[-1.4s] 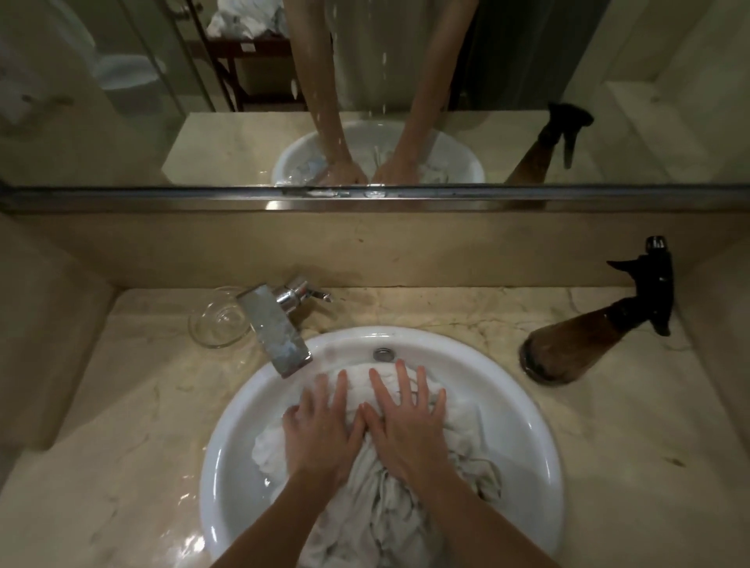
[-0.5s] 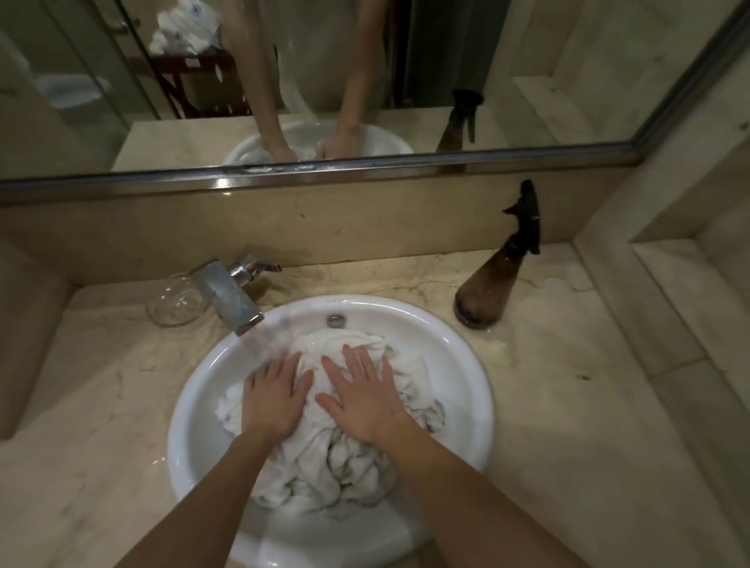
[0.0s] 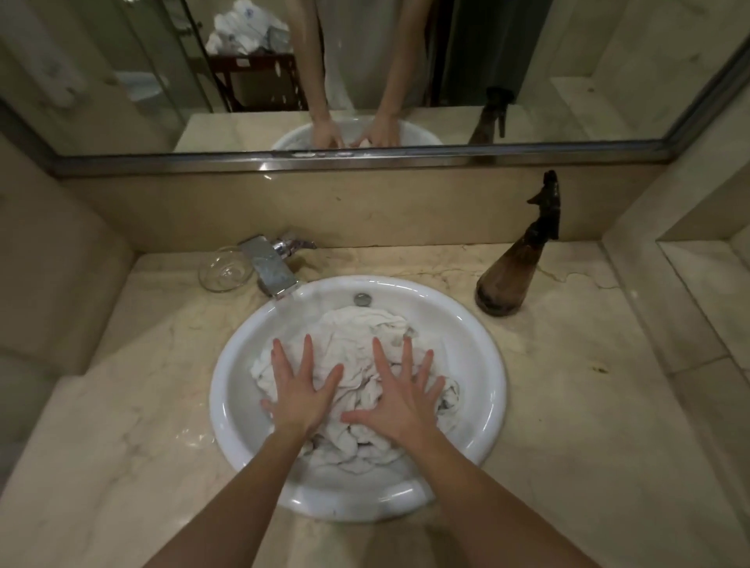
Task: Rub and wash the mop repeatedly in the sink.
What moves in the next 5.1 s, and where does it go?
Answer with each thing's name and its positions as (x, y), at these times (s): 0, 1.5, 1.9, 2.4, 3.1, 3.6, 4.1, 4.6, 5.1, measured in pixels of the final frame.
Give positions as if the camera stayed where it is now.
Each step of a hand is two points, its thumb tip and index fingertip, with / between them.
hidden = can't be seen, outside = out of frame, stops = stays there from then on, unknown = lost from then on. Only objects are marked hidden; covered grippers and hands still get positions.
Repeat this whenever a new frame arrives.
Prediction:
white wet mop cloth: (354, 389) (352, 397) (323, 399) (342, 396) (352, 392) (347, 392) (351, 392) (347, 400) (361, 405)
left hand: (341, 368)/(308, 338) (320, 372)/(288, 378) (291, 368)/(270, 367) (343, 343)/(324, 319) (344, 316)/(339, 327) (336, 366)/(312, 335) (342, 357)/(318, 332) (335, 362)/(308, 328) (337, 390)/(322, 389)
right hand: (339, 413)/(379, 339) (370, 428)/(360, 391) (345, 378)/(342, 334) (350, 330)/(353, 312) (360, 316)/(362, 323) (350, 348)/(367, 319) (355, 344)/(366, 327) (356, 339)/(369, 328) (388, 371)/(392, 392)

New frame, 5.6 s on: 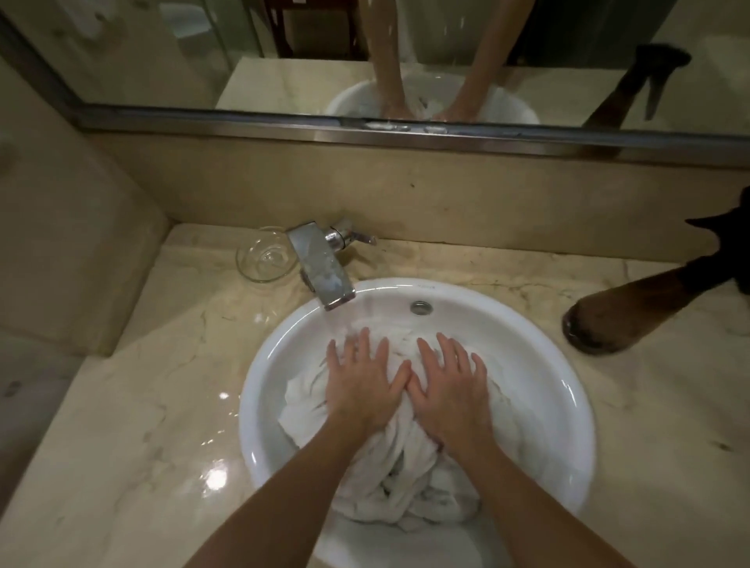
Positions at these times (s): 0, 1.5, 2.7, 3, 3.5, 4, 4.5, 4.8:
white wet mop cloth: (398, 431) (406, 427) (408, 418) (408, 424) (404, 435) (385, 482) (405, 449) (409, 439)
left hand: (403, 362)/(383, 336) (399, 376)/(383, 341) (386, 395)/(356, 358) (377, 386)/(321, 347) (368, 402)/(305, 371) (328, 438)/(304, 400) (365, 384)/(354, 356) (403, 354)/(380, 324)
right hand: (412, 373)/(422, 354) (411, 371)/(420, 347) (430, 388)/(458, 363) (432, 389)/(461, 369) (437, 455)/(455, 443) (425, 446)/(435, 420) (446, 398)/(461, 362) (409, 372)/(422, 349)

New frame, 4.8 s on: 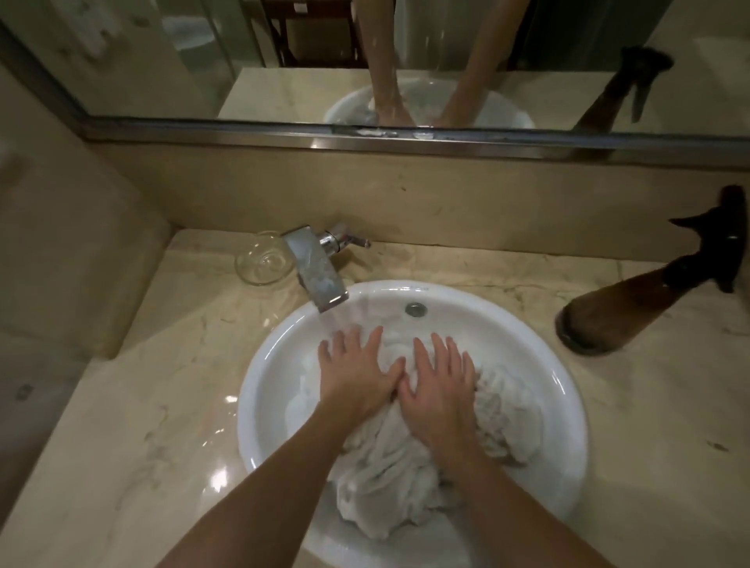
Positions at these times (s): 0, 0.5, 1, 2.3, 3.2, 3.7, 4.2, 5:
white wet mop cloth: (404, 439) (404, 424) (390, 433) (390, 413) (392, 411) (394, 404) (390, 456) (400, 425)
left hand: (398, 355)/(376, 326) (382, 337)/(372, 330) (335, 332)/(336, 340) (383, 356)/(370, 323) (383, 374)/(356, 336) (383, 366)/(361, 339) (365, 413)/(341, 387) (412, 375)/(396, 332)
right hand: (403, 373)/(417, 350) (398, 349)/(406, 341) (368, 366)/(373, 370) (397, 342)/(405, 338) (393, 375)/(413, 344) (397, 363)/(409, 345) (400, 407)/(408, 410) (408, 361)/(435, 335)

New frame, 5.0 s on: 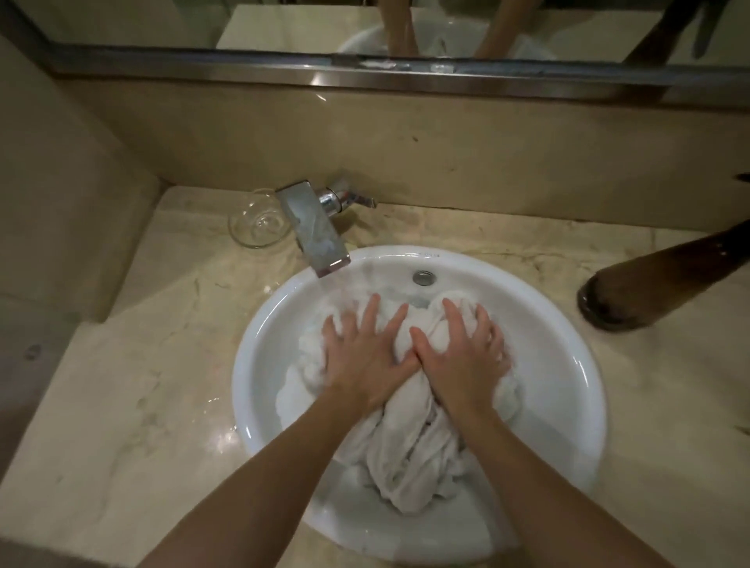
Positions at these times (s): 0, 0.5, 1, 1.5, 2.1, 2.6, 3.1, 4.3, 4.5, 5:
white wet mop cloth: (404, 398) (402, 391) (389, 424) (395, 395) (401, 375) (406, 401) (403, 402) (397, 401) (394, 424) (387, 398)
left hand: (419, 347)/(403, 301) (403, 313)/(392, 330) (376, 385)/(358, 384) (395, 375)/(355, 322) (401, 345)/(371, 315) (385, 365)/(361, 354) (370, 369)/(356, 337) (398, 335)/(378, 329) (396, 357)/(367, 365) (395, 369)/(364, 316)
right hand: (415, 331)/(445, 305) (419, 309)/(430, 308) (378, 347)/(384, 359) (433, 352)/(470, 323) (435, 319)/(464, 313) (462, 352)/(465, 353) (452, 367)/(462, 362) (409, 319)/(424, 314) (408, 345)/(423, 344) (398, 369)/(435, 316)

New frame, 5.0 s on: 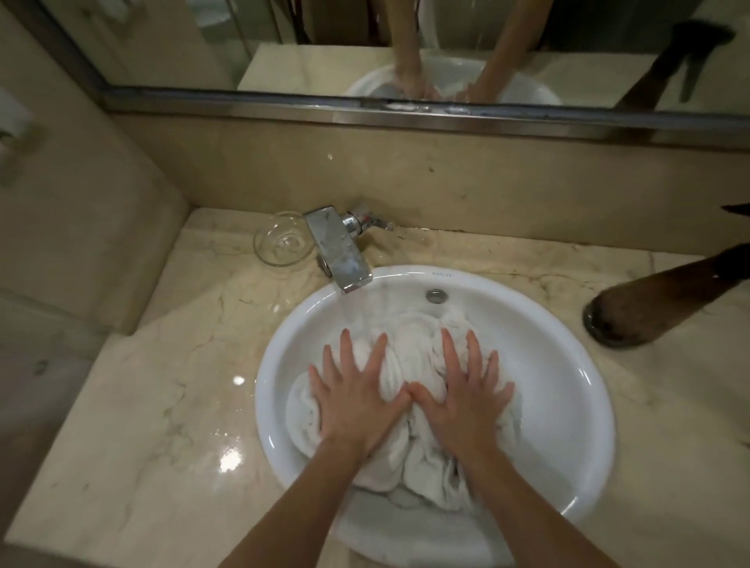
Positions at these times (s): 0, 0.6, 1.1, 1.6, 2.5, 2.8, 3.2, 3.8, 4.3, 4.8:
white wet mop cloth: (404, 410) (407, 393) (411, 415) (421, 415) (424, 387) (420, 379) (422, 371) (432, 388) (422, 395) (419, 372)
left hand: (412, 382)/(381, 331) (393, 348)/(379, 322) (396, 370)/(360, 377) (400, 352)/(356, 331) (422, 320)/(401, 329) (423, 323)/(394, 329) (422, 313)/(404, 323) (391, 340)/(389, 329) (362, 393)/(331, 401) (392, 331)/(378, 334)
right hand: (416, 381)/(449, 332) (426, 341)/(450, 332) (401, 416)/(479, 360) (452, 425)/(455, 373) (444, 386)/(489, 341) (459, 340)/(491, 338) (461, 332)/(467, 351) (479, 312)/(480, 350) (432, 338)/(445, 323) (420, 362)/(445, 330)

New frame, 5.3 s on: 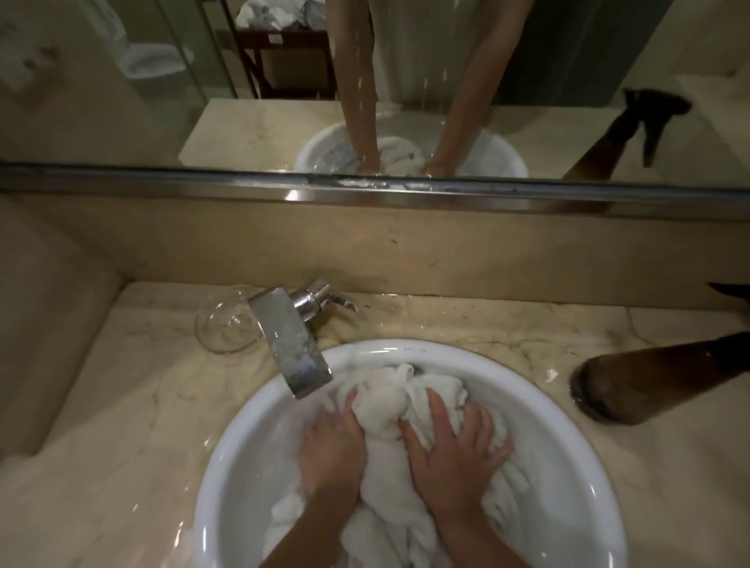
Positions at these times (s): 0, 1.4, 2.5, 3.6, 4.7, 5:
white wet mop cloth: (389, 471) (396, 523) (394, 513) outside (402, 499) (392, 535)
left hand: (354, 414)/(337, 383) (404, 420)/(366, 396) (342, 495)/(309, 462) (341, 478)/(313, 498) (388, 371)/(365, 384) (407, 435)/(377, 416)
right hand: (405, 424)/(424, 402) (419, 427)/(448, 396) (347, 561)/(387, 485) (395, 545)/(451, 555) (421, 378)/(416, 389) (376, 501)/(403, 430)

